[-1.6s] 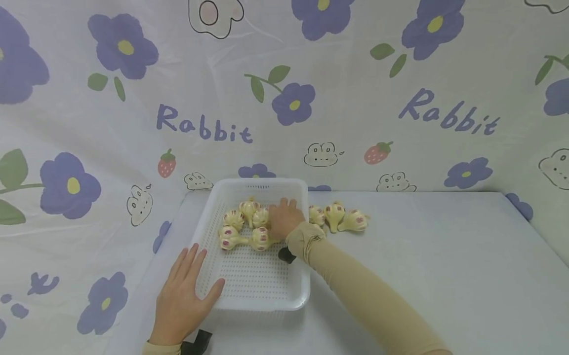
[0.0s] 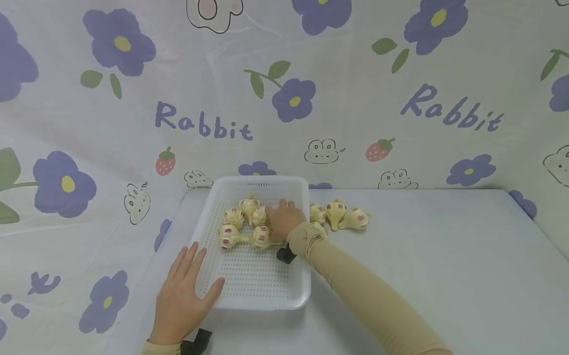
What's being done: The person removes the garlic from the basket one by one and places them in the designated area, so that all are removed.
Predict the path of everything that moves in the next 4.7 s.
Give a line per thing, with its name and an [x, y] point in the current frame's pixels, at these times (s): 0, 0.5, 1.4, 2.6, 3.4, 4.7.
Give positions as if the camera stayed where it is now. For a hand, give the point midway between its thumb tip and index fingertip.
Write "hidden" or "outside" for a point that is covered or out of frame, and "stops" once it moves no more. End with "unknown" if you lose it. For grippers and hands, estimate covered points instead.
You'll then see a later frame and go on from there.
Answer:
cream ribbed garlic bulb: hidden hidden [268, 223] [265, 218] [268, 215] [313, 214]
right hand: [278, 220] [278, 219] [273, 223] [268, 217] [270, 217] [312, 213]

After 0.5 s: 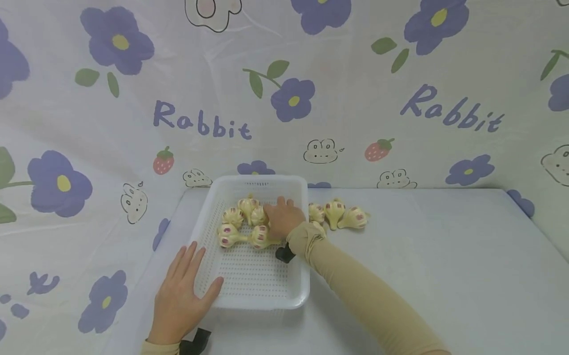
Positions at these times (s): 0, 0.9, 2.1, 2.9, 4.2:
cream ribbed garlic bulb: hidden [267, 222] [264, 218] [267, 215] [312, 214]
right hand: [277, 219] [272, 222] [267, 217] [269, 217] [311, 214]

